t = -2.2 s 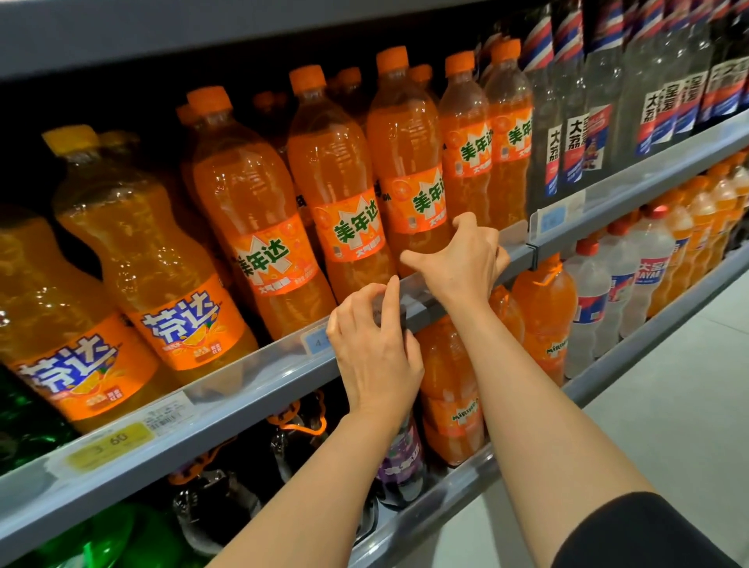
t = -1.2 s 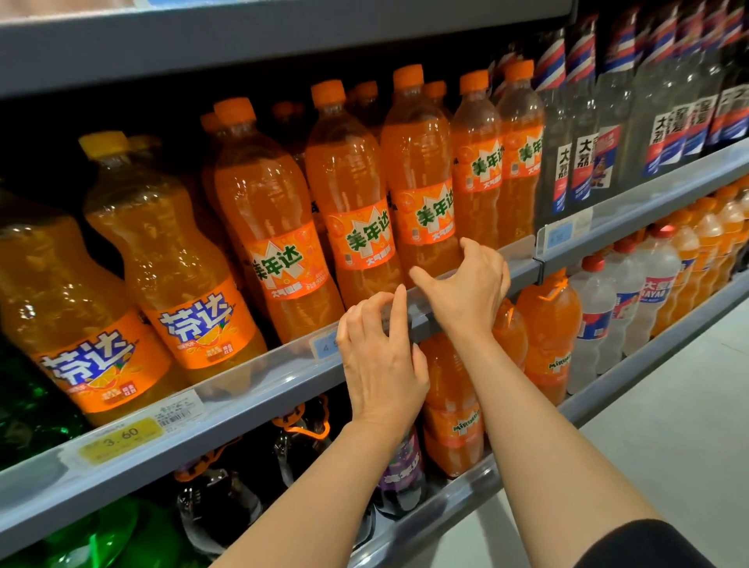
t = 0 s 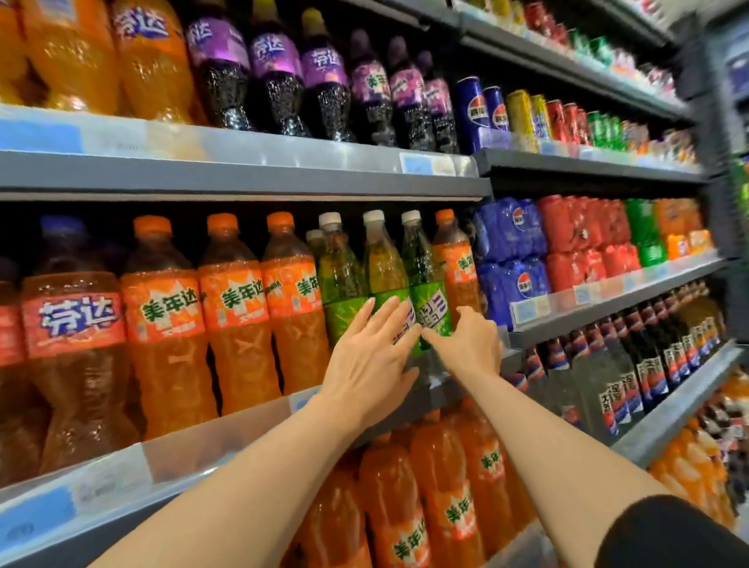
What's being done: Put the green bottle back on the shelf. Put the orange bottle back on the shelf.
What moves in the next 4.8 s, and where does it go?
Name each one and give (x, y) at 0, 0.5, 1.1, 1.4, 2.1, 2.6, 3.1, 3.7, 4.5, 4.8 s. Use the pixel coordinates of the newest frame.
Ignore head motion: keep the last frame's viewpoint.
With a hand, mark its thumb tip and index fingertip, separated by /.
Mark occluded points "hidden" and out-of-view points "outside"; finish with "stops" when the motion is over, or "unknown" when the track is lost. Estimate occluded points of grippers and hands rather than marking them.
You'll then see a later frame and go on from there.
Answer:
left hand: (409, 377)/(408, 332) (409, 376)/(410, 330) (355, 408)/(347, 366) (355, 417)/(343, 369) (294, 462)/(278, 395) (261, 468)/(252, 396) (236, 480)/(224, 406) (224, 497)/(214, 413) (143, 537)/(111, 443) (73, 547)/(40, 458)
right hand: (421, 325)/(456, 313) (420, 328)/(447, 327) (382, 338)/(422, 346) (384, 339)/(422, 347) (339, 350)/(381, 360) (339, 334)/(372, 331) (293, 358)/(340, 356) (288, 366)/(331, 351) (229, 375)/(285, 370) (155, 384)/(215, 372)

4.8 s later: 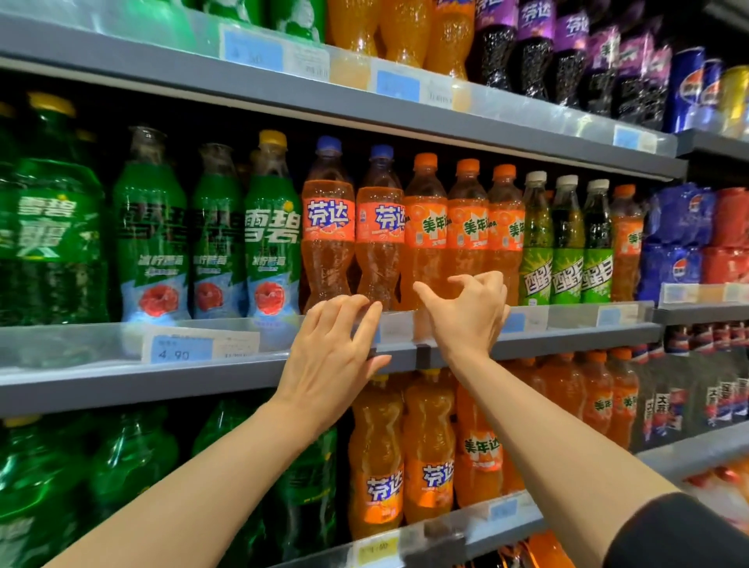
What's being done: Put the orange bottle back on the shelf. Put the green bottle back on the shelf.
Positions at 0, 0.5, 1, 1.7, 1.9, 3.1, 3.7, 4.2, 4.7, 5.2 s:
left hand: (378, 358)/(365, 302) (353, 366)/(338, 308) (348, 372)/(338, 309) (288, 387)/(275, 314) (290, 386)/(279, 313) (89, 387)/(87, 319) (75, 378)/(93, 313) (78, 378)/(95, 313) (75, 378)/(86, 309) (69, 385)/(85, 315)
right hand: (423, 275)/(451, 278) (413, 283)/(443, 296) (419, 287)/(451, 288) (369, 286)/(397, 298) (369, 285)/(404, 291) (243, 287)/(292, 287) (223, 294)/(254, 298) (229, 294)/(253, 299) (209, 292)/(247, 299) (200, 289)/(256, 303)

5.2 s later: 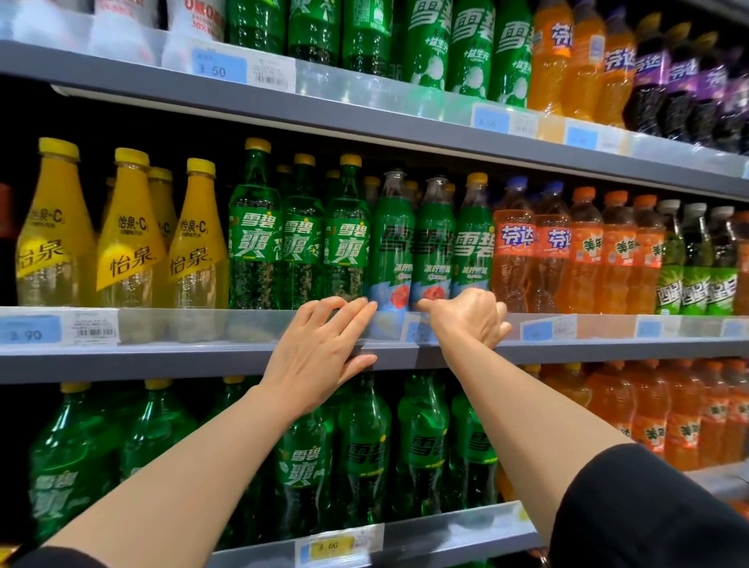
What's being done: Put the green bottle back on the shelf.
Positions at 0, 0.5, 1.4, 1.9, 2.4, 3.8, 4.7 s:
green Sprite bottle with yellow cap: (254, 235) (254, 235) (254, 235) (254, 235) (258, 236) (276, 234) (197, 238)
left hand: (370, 352)/(360, 305) (286, 357)/(267, 313) (190, 296)/(129, 257) (262, 295)/(209, 258) (288, 279)/(223, 251) (290, 284)/(243, 246) (238, 270)/(140, 219)
right hand: (426, 290)/(459, 302) (343, 298)/(365, 299) (233, 283)/(279, 297) (306, 262)/(330, 257) (315, 291)/(349, 281) (309, 299)/(324, 305) (298, 266)/(319, 254)

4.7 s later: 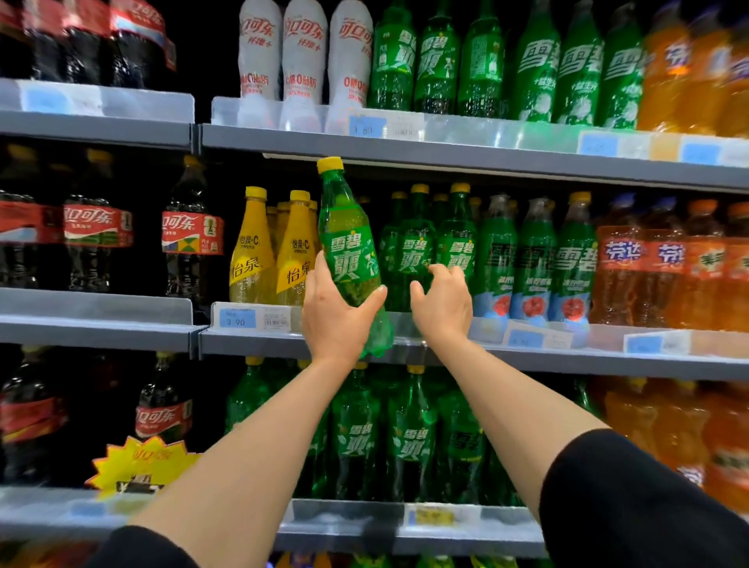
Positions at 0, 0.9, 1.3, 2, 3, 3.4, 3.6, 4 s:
green Sprite bottle with yellow cap: (352, 258) (320, 287) (320, 286) (353, 270) (359, 282) (360, 283) (359, 277) (362, 252)
left hand: (383, 282)/(316, 245) (350, 309)/(291, 274) (349, 308)/(293, 277) (382, 293)/(324, 256) (385, 299)/(335, 269) (384, 301)/(332, 270) (386, 295)/(335, 267) (391, 275)/(330, 240)
right hand: (418, 278)/(432, 267) (420, 295)/(423, 301) (410, 293)/(419, 299) (406, 288)/(433, 308) (445, 296)/(472, 308) stops

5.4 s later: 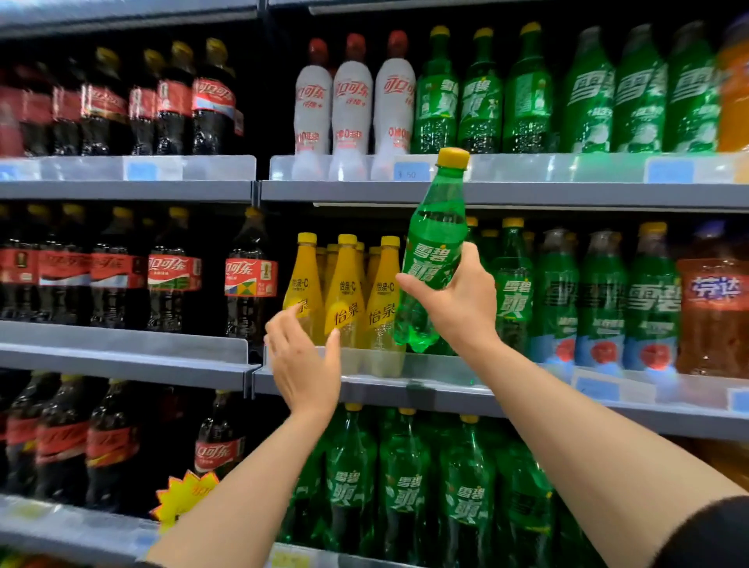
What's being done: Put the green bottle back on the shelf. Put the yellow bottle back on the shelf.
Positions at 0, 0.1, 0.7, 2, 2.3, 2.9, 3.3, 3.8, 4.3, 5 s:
green Sprite bottle with yellow cap: (433, 252) (434, 259) (433, 267) (413, 288) stops
left hand: (335, 330)/(298, 310) (325, 330)/(282, 306) (363, 322)/(343, 286) (407, 338)/(381, 303) (398, 336)/(373, 308) (313, 322)/(282, 324) (307, 322)/(280, 325) (350, 317)/(338, 297) (374, 287)/(370, 273) (374, 284)/(375, 284)
right hand: (397, 273)/(439, 256) (397, 279)/(441, 258) (397, 285)/(443, 265) (397, 308)/(426, 307) (426, 327)/(436, 322) (322, 320)/(358, 312) (312, 319)/(349, 313) (383, 325)/(401, 322) (387, 327)/(439, 314) (397, 337)/(439, 332)

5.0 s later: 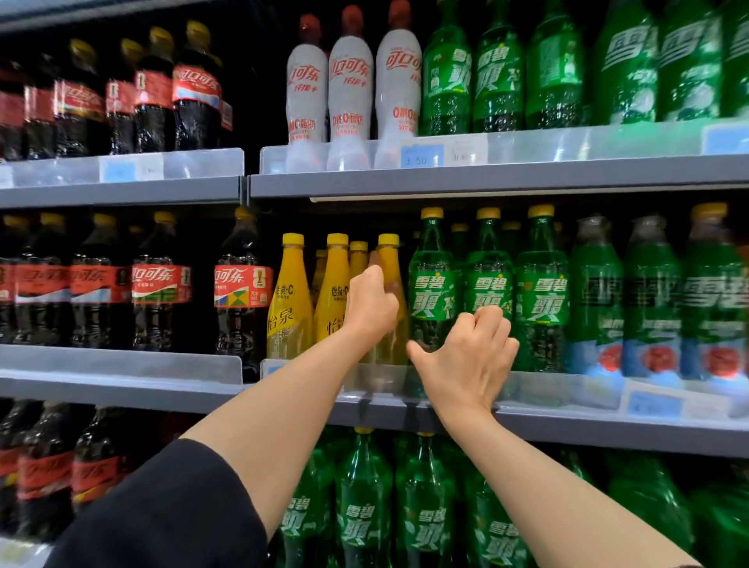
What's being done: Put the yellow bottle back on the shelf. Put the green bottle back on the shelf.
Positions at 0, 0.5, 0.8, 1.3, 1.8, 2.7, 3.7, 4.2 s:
left hand: (383, 287)/(384, 288) (391, 280)/(390, 283) (394, 305)/(370, 272) (405, 329)/(352, 276) (494, 382)/(481, 351) (555, 414)/(543, 370) outside outside
right hand: (412, 347)/(460, 340) (419, 348)/(467, 333) (423, 355)/(472, 346) (428, 364)/(473, 357) (529, 349)/(579, 347) (602, 355)/(641, 354) outside outside

